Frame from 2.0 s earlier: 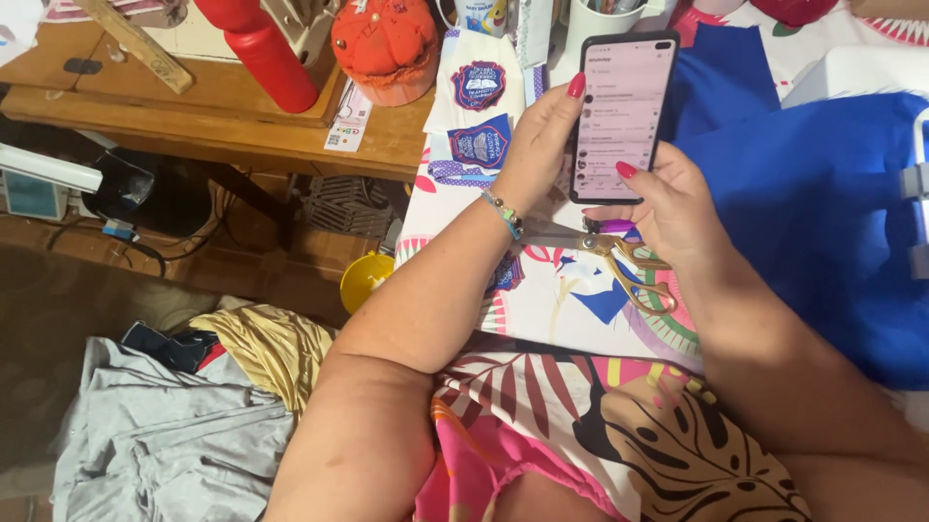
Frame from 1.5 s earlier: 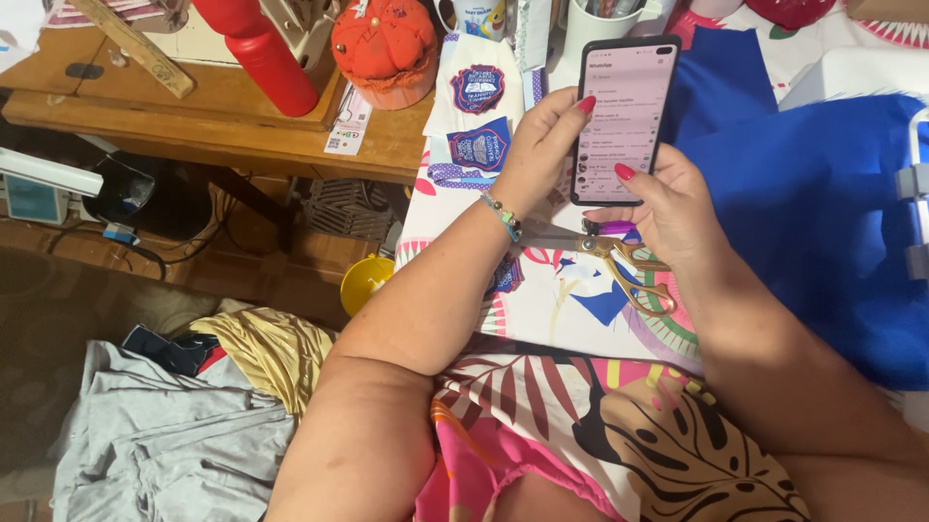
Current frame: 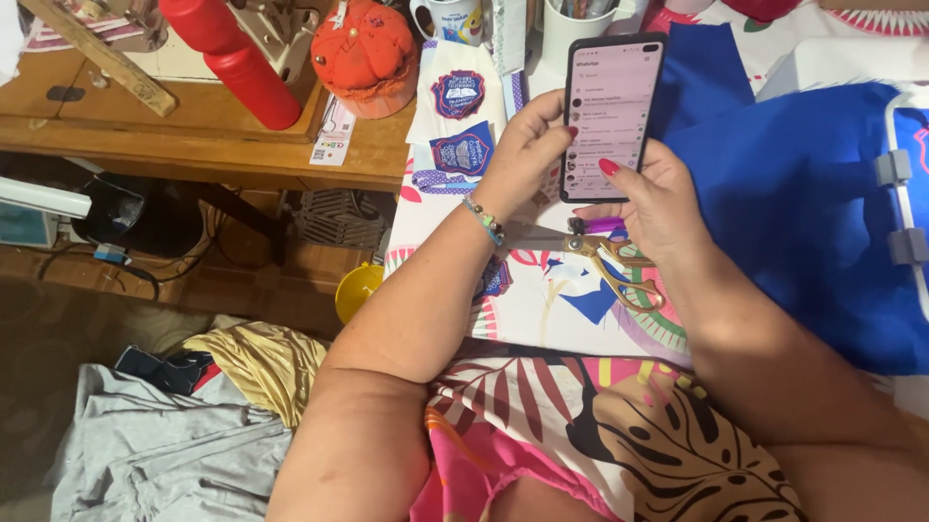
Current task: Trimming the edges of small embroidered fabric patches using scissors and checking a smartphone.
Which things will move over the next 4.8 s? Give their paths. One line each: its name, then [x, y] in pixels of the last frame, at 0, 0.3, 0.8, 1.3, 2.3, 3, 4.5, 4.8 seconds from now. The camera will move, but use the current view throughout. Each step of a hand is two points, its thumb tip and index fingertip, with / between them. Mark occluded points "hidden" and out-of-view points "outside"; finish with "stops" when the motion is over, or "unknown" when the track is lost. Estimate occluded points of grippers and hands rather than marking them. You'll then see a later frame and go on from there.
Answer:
black smartphone: [611, 120] [611, 120] [609, 120] [604, 118] [602, 118] [591, 116] [609, 117] [610, 118]
left hand: [573, 130]/[597, 109] [582, 133]/[599, 104] [594, 136]/[596, 106] [567, 106]/[591, 110] [562, 103]/[592, 102] [555, 101]/[581, 94] [572, 115]/[599, 100] [574, 115]/[598, 100]
right hand: [601, 162]/[598, 141] [601, 163]/[598, 142] [599, 165]/[596, 140] [595, 172]/[593, 147] [618, 152]/[595, 137] [587, 191]/[581, 146] [595, 174]/[594, 144] [597, 172]/[593, 144]

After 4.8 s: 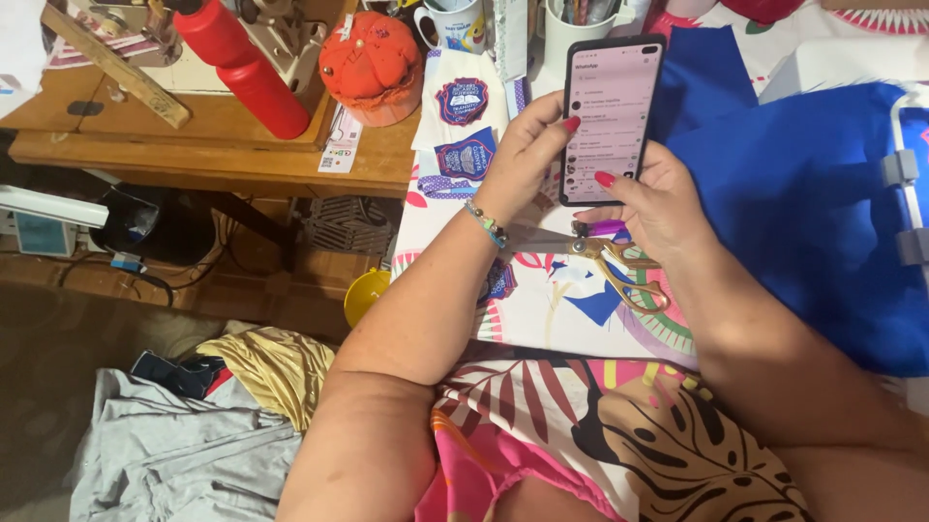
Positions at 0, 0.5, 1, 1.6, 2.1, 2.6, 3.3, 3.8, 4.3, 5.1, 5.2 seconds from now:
black smartphone: [610, 122] [608, 122] [605, 124] [605, 122] [606, 122] [605, 121] [618, 128] [617, 141] [610, 139] stops
left hand: [574, 120]/[598, 105] [574, 117]/[595, 108] [574, 113]/[591, 114] [570, 109]/[592, 112] [570, 112]/[592, 114] [554, 103]/[584, 106] [566, 130]/[572, 88] [561, 151]/[570, 105] [558, 146]/[565, 106] [550, 149]/[564, 109] [549, 149]/[564, 110]
right hand: [598, 175]/[594, 147] [596, 177]/[594, 147] [594, 182]/[594, 147] [596, 181]/[597, 150] [597, 174]/[597, 152] [594, 178]/[596, 149] [601, 181]/[598, 153] [600, 189]/[600, 162] [594, 190]/[596, 158] [592, 204]/[595, 165] [593, 205]/[594, 164]

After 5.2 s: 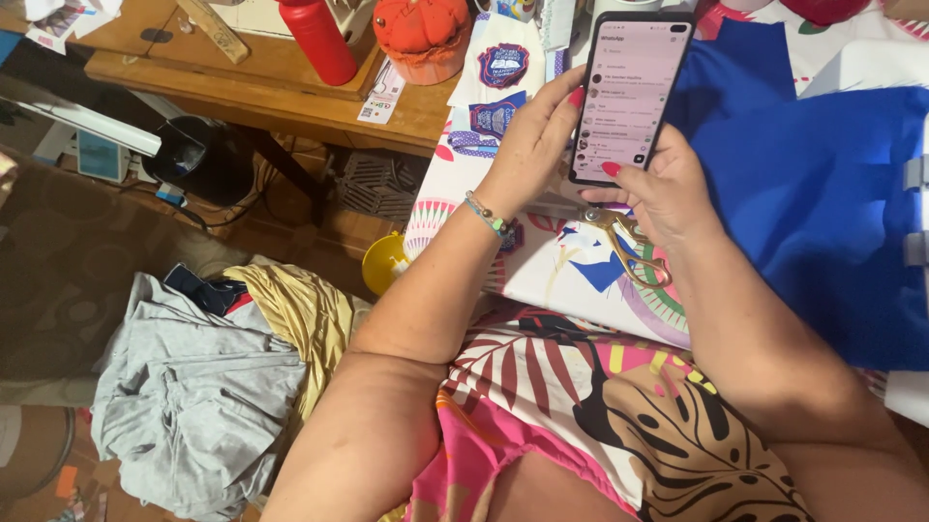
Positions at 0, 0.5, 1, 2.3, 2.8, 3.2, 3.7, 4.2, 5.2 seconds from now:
black smartphone: [629, 100] [633, 100] [634, 70] [608, 59] stops
gold-handled scissors: [595, 216] [595, 216] [595, 216] [593, 216] [611, 218] [615, 228] [627, 252] [653, 248] [575, 235]
blue embroidered patch with red border: [512, 236] [512, 236] [512, 236] [512, 236] [491, 219] [488, 225] [486, 210] [499, 202] [437, 174]
left hand: [572, 99]/[594, 66] [577, 97]/[597, 65] [673, 99]/[625, 52] [608, 72]/[588, 37] [499, 232]/[471, 210] [490, 234]/[475, 226] [493, 205]/[494, 206] [509, 214]/[514, 195] [462, 185]/[467, 180]
right hand: [608, 165]/[616, 127] [607, 163]/[623, 129] [609, 171]/[662, 97] [636, 230]/[622, 214] [646, 254]/[635, 225] [649, 290]/[642, 253] [633, 333]/[638, 262] [666, 310]/[657, 259] [572, 299]/[565, 270]

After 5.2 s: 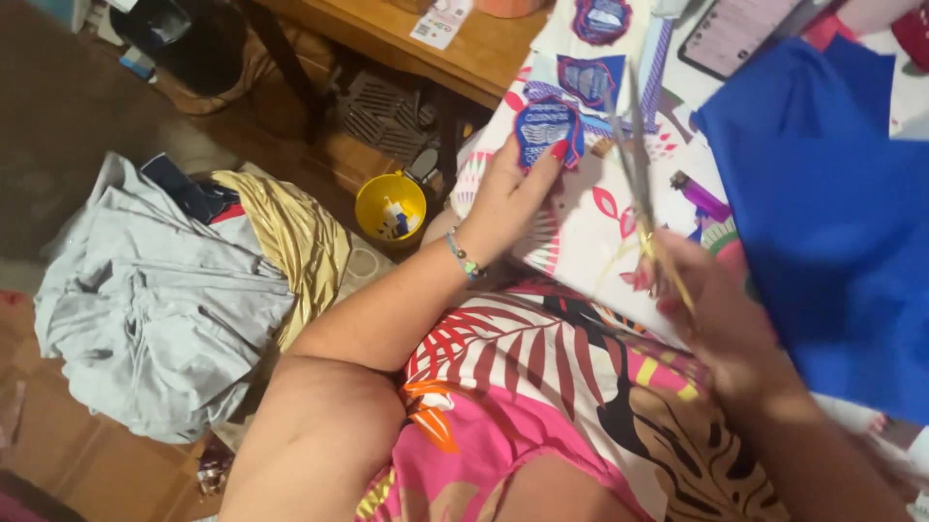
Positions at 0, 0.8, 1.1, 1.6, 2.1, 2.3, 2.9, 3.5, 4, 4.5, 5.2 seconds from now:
gold-handled scissors: [646, 232] [614, 239] [614, 237] [619, 239] [619, 236] [620, 237] [622, 238] [619, 238] [619, 238] [627, 242] [634, 243]
blue embroidered patch with red border: [549, 133] [564, 161] [564, 163] [570, 169] [574, 170] [576, 171] [580, 171] [585, 176] [591, 182] [599, 184] [607, 189]
left hand: [563, 151]/[563, 146] [585, 173]/[592, 168] [581, 178]/[587, 172] [579, 186]/[588, 178] [578, 191]/[593, 180] [579, 192]/[592, 183] [591, 192]/[602, 183] [606, 194]/[605, 191] [608, 196]/[608, 190] [611, 198]/[617, 191] [626, 199]/[631, 194]
right hand: [659, 308]/[637, 269] [633, 300]/[616, 281] [648, 306]/[625, 286] [641, 295]/[641, 303] [648, 299]/[648, 304] [648, 296]/[635, 287] [658, 306]/[657, 315] [645, 307]/[623, 280] [638, 304]/[616, 271] [640, 306]/[617, 275] [648, 305]/[619, 264]

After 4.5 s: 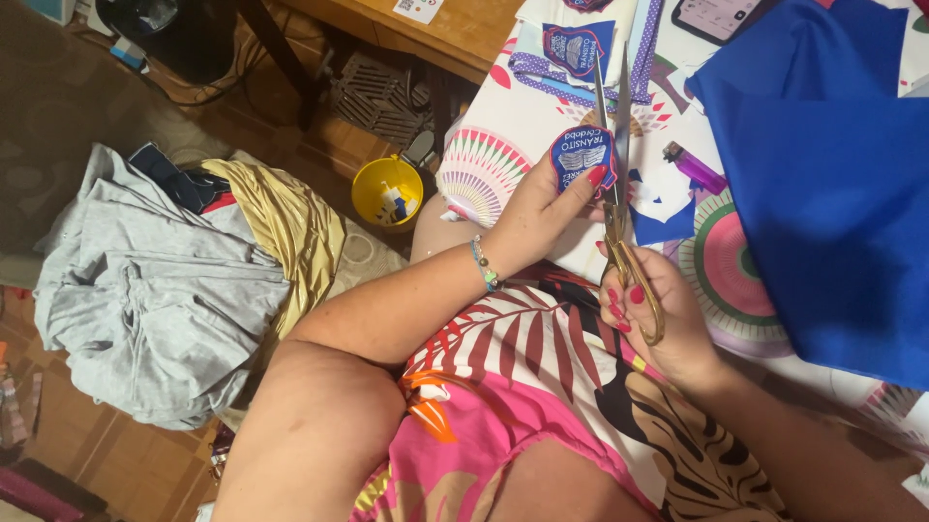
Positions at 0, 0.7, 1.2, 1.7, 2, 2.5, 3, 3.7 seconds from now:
gold-handled scissors: [614, 218] [620, 218] [625, 218] [632, 222] [627, 222] [631, 225] [632, 227] [641, 232]
blue embroidered patch with red border: [584, 158] [591, 163] [594, 164] [598, 167] [593, 178] [595, 183] stops
left hand: [596, 172]/[604, 165] [611, 173]/[618, 168] [617, 173]/[626, 174] [608, 180]/[613, 167] [606, 163]/[606, 159] [609, 165]/[613, 170] [600, 167]/[602, 174] [604, 177]/[608, 181]
right hand: [626, 283]/[606, 252] [633, 282]/[607, 241] [636, 283]/[612, 246] [639, 290]/[621, 251] [640, 294]/[619, 253] [647, 296]/[624, 259] [648, 308]/[636, 277] [657, 286]/[656, 292]

